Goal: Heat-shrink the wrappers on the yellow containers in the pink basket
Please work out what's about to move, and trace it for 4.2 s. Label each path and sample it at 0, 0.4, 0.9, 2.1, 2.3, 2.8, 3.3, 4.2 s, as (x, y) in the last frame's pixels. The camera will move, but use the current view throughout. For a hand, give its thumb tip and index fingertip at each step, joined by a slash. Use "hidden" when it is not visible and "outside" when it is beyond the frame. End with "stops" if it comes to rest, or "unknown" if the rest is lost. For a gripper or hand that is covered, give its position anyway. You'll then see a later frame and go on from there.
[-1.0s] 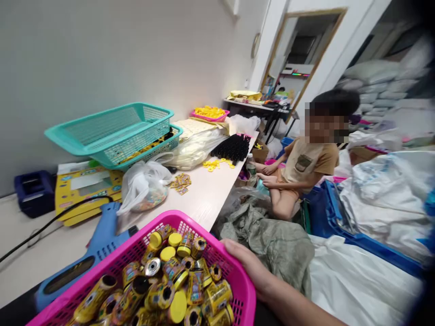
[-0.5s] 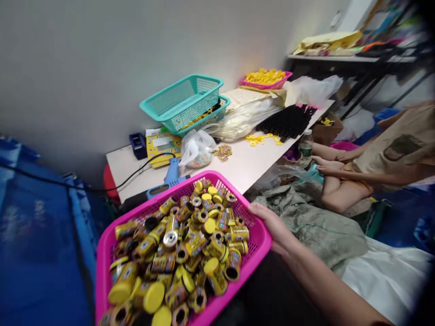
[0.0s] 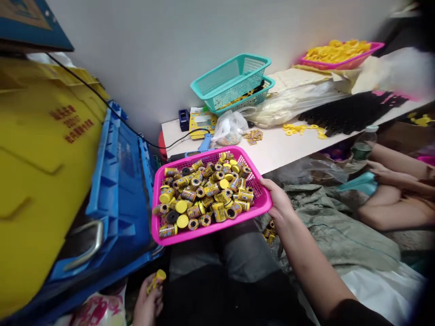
pink basket of yellow containers: (208, 193) (199, 195) stops
yellow container with printed wrapper: (156, 281) (211, 257) (244, 250) (221, 251) (218, 253) (219, 156) hidden hidden
left hand: (168, 280)/(163, 275) (208, 260)/(216, 251) (247, 256)/(249, 250) (217, 261)/(222, 246) (216, 257)/(220, 242) (214, 240)/(221, 244) (207, 236)/(217, 236) (216, 241)/(221, 240)
right hand: (260, 180)/(262, 182) (268, 182)/(270, 177) (239, 272)/(238, 234) (216, 277)/(212, 238) (213, 275)/(212, 235) (211, 162)/(213, 147) (200, 178)/(200, 168) (292, 218)/(294, 221)

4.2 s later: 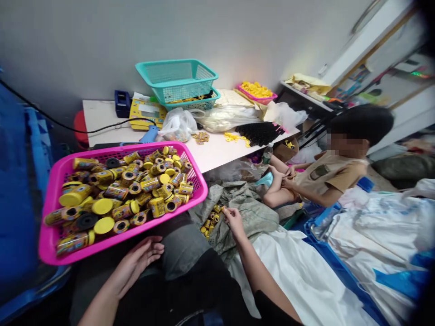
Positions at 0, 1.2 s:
right hand: (227, 205)/(229, 208) (198, 233)/(193, 215)

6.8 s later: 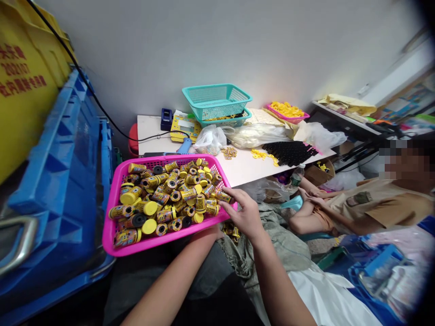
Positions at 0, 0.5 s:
right hand: (221, 202)/(222, 189) (250, 212)/(246, 211)

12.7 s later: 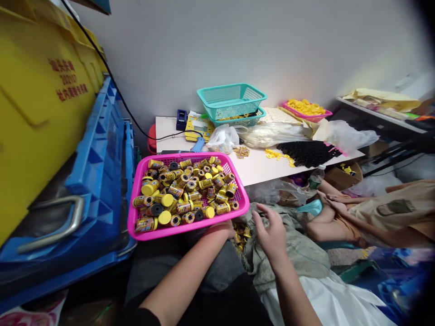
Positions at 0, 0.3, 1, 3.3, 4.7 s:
yellow container with printed wrapper: hidden hidden hidden (180, 195) (203, 228)
left hand: (237, 226)/(233, 219) (236, 201)/(230, 200) unknown
right hand: (255, 219)/(258, 211) (196, 204)/(200, 204) (281, 219)/(270, 214) (200, 194)/(199, 197) (229, 236)/(233, 220)

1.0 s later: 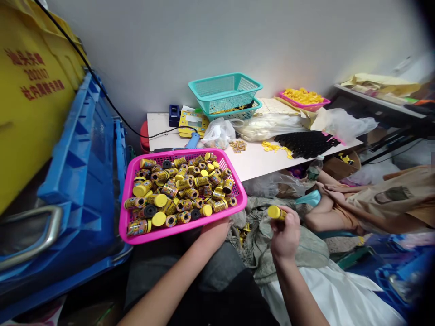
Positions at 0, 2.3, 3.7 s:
yellow container with printed wrapper: hidden (171, 196) (198, 230)
right hand: (279, 214)/(269, 208) (196, 192)/(195, 195) (224, 236)/(228, 220)

